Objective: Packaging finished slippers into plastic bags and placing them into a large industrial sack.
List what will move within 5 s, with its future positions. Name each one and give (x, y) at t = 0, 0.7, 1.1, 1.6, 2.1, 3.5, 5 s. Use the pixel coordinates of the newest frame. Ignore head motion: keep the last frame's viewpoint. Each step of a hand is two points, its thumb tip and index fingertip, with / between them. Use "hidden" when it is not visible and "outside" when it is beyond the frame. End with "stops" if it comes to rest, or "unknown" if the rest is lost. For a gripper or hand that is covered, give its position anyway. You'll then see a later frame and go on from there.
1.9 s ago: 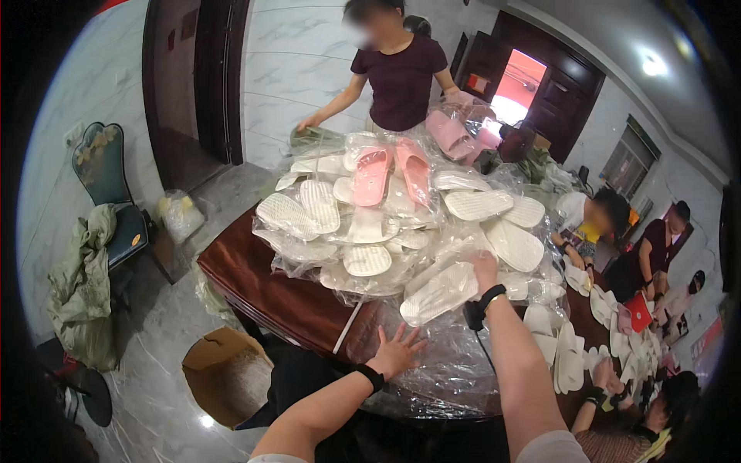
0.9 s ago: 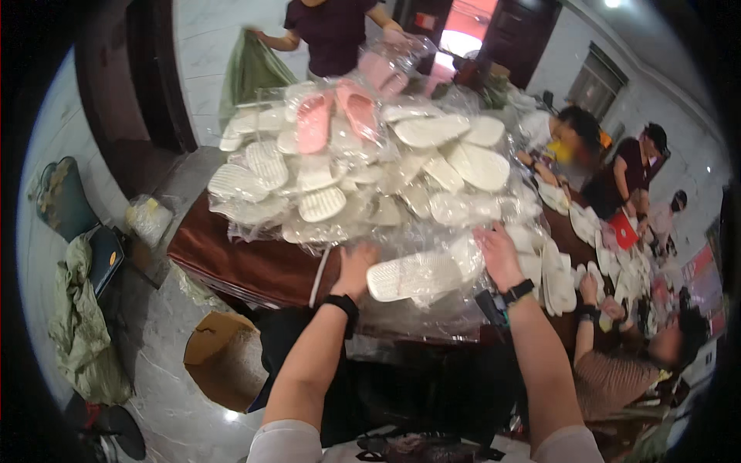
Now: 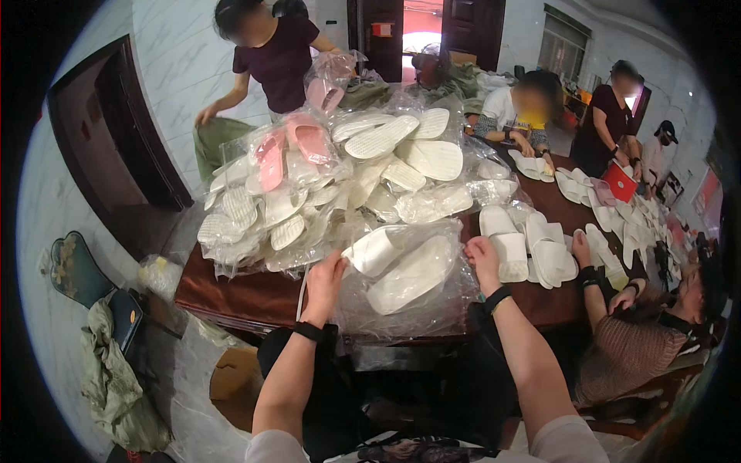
pair of white slippers: (403, 269) (352, 242) (290, 213) (430, 77) (519, 199) stops
clear plastic bag: (417, 269) (437, 262) (429, 257) (405, 266) (414, 276) (393, 284) (406, 298)
left hand: (341, 264)/(337, 260) (320, 252)/(324, 252) (274, 222)/(281, 223) (445, 70)/(447, 74) (443, 237)/(450, 206) (304, 289)/(305, 284) (354, 248)/(359, 242)
right hand: (466, 247)/(466, 239) (505, 237)/(500, 237) (512, 251)/(507, 250) (482, 261)/(480, 262) (481, 253)/(476, 255) (491, 256)/(489, 255) (488, 261)/(484, 264)

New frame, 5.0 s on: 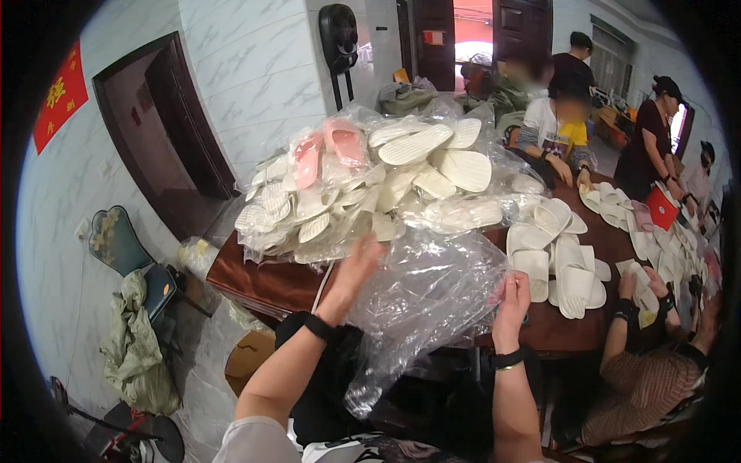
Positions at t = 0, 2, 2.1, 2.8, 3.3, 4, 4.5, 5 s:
clear plastic bag: (423, 303) (442, 255) (442, 255) (442, 255) (442, 255) (442, 255) (442, 255) hidden
pair of pink slippers: (326, 150) (343, 164) (349, 167) (412, 311) (412, 311) (412, 310) (409, 316) (369, 299)
clear plastic bag: (326, 150) (337, 145) (343, 148) (402, 304) (390, 308) (392, 313) (398, 313) (430, 301)
left hand: (372, 247)/(380, 242) (298, 108)/(309, 108) (304, 107)/(315, 107) (335, 285)/(339, 276) (313, 315)/(320, 315) (344, 330)/(348, 320) (405, 323)/(406, 290) (372, 312)/(377, 296)
right hand: (508, 276)/(503, 279) (475, 293)/(481, 292) (476, 294)/(480, 293) (484, 285)/(494, 275) (466, 292)/(474, 288) (456, 294)/(465, 291) (455, 296)/(458, 293) (472, 290)/(474, 290)

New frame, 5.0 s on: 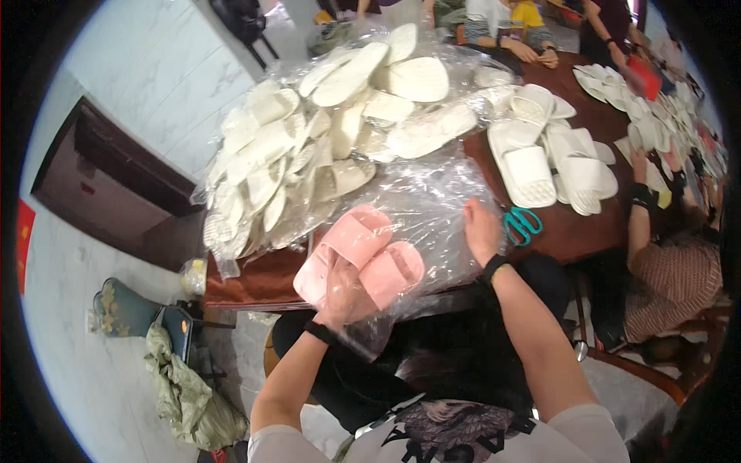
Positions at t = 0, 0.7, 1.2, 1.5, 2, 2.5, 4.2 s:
pair of pink slippers: (359, 257) hidden hidden hidden hidden (407, 232) (395, 234)
clear plastic bag: (423, 243) (390, 244) (380, 246) stops
right hand: (467, 208)/(469, 207) (470, 207)/(472, 206) (471, 212)/(474, 210) (472, 211)/(475, 208) (476, 211)/(479, 208) (470, 214)/(472, 213) (517, 218)/(520, 211)

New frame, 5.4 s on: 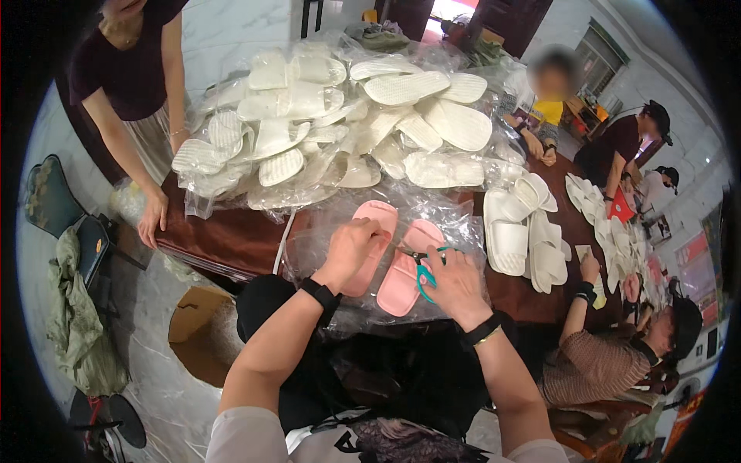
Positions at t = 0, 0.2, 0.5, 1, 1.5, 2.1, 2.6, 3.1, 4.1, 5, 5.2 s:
pair of pink slippers: (390, 255) (388, 253) (385, 257) (385, 257) (385, 257) (389, 251) (362, 204) (324, 164) (219, 107) (186, 32) (186, 32)
teal-handled scissors: (424, 265) (413, 265) (446, 260) (491, 293) stops
clear plastic bag: hidden hidden hidden hidden hidden hidden hidden hidden (474, 110) (457, 108) (471, 113)
left hand: (379, 238)/(377, 235) (380, 236)/(377, 234) (362, 214)/(362, 215) (147, 292)/(151, 290) (256, 259)/(255, 249) (350, 257)/(337, 235) (322, 217)/(314, 201) (313, 191)/(311, 174) (211, 133)/(223, 120) (356, 265)/(359, 247) (354, 269)/(358, 251)
right hand: (426, 279)/(433, 250) (417, 276)/(422, 253) (447, 267)/(455, 244) (494, 284)/(499, 265) (443, 261)/(445, 248) (426, 253)/(431, 235) (444, 256)/(437, 263) (376, 195)/(373, 202) (372, 214)/(359, 209) (465, 98)/(473, 108) (488, 102)/(489, 107)

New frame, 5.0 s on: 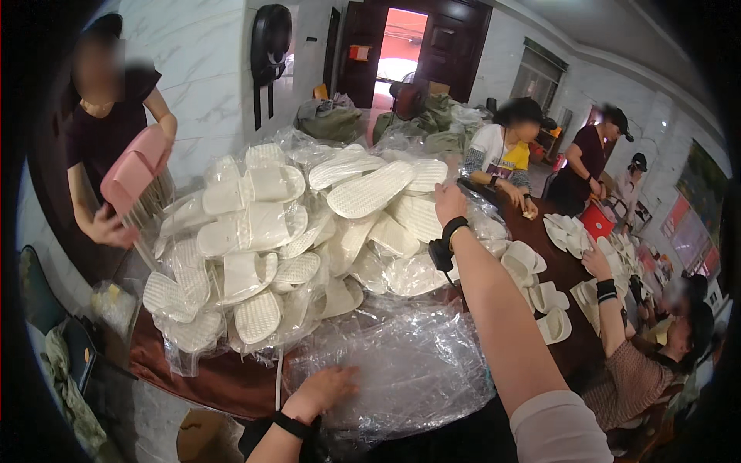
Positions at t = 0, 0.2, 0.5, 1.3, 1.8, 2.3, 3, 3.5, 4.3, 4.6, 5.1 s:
pair of white slippers: (419, 206) (432, 207) (467, 201) (389, 348) (382, 344) (390, 349) (387, 348) (345, 342) (400, 369) (380, 359) (393, 368)
clear plastic bag: (428, 199) (443, 199) (472, 194) (408, 365) (405, 355) (412, 357) (416, 358) (418, 369) (404, 412) (449, 367) (449, 367)
left hand: (358, 391)/(356, 370) (357, 394)/(356, 374) (351, 386)/(352, 372) (327, 348)/(320, 326) (323, 328)/(313, 320) (338, 335)/(330, 322) (345, 338)/(341, 328) (297, 333)/(291, 320) (335, 370)/(335, 364) (319, 366)/(309, 354) (370, 382)/(370, 369)
right hand: (435, 183)/(444, 191) (458, 180)/(460, 184) (495, 154)/(493, 160) (450, 368)/(448, 353) (443, 376)/(436, 355) (446, 376)/(438, 355) (442, 373)/(435, 353) (440, 373)/(435, 353) (444, 369)/(442, 354) (489, 340)/(488, 333) (503, 370)/(499, 357)

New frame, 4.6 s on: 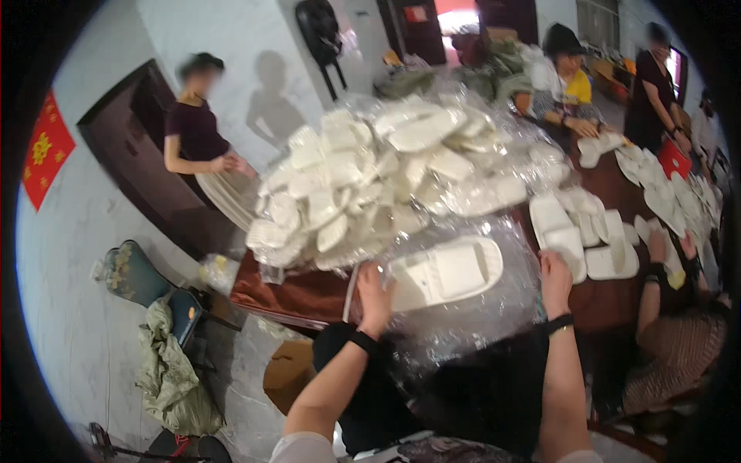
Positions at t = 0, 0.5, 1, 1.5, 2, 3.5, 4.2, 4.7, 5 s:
teal-handled scissors: (554, 298) (552, 299) (543, 299) (547, 296) (545, 296) (484, 288) (528, 290) (552, 291) (552, 291)
pair of white slippers: (442, 274) (449, 280) (451, 286) (454, 287) (450, 290) (442, 292) (442, 292) (445, 291) (447, 288)
small black plastic hook: hidden hidden (443, 287) (444, 287) (441, 289) (420, 285) (279, 356) hidden hidden
left hand: (389, 278)/(381, 267) (429, 291)/(429, 278) (439, 293)/(441, 281) (435, 292)/(434, 288) (433, 300)/(434, 294) (424, 269)/(421, 265) (262, 380)/(263, 380) (329, 293)/(330, 282) (419, 283)/(419, 260)
right hand: (545, 262)/(545, 256) (564, 302)/(561, 287) (560, 291)/(559, 284) (561, 295)/(560, 283) (553, 310)/(553, 284) (492, 299)/(488, 276) (519, 281)/(515, 260) (486, 317)/(480, 289) (488, 315)/(480, 286)

